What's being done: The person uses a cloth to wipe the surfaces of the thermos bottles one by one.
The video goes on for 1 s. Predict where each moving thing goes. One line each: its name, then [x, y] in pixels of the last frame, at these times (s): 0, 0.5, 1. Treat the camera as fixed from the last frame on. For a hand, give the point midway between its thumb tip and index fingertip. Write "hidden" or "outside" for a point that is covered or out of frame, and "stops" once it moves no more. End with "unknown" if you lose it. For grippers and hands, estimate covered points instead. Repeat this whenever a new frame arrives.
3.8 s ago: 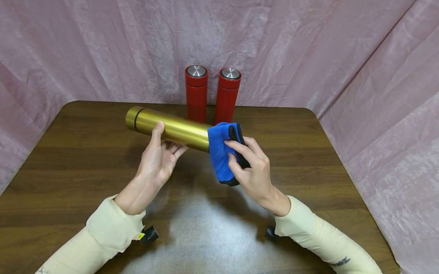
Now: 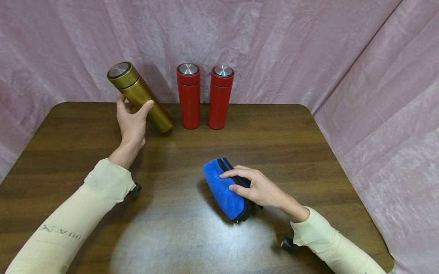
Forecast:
gold thermos bottle: [142, 99] [154, 97] [157, 98]
left hand: [140, 95] [153, 93] [156, 94]

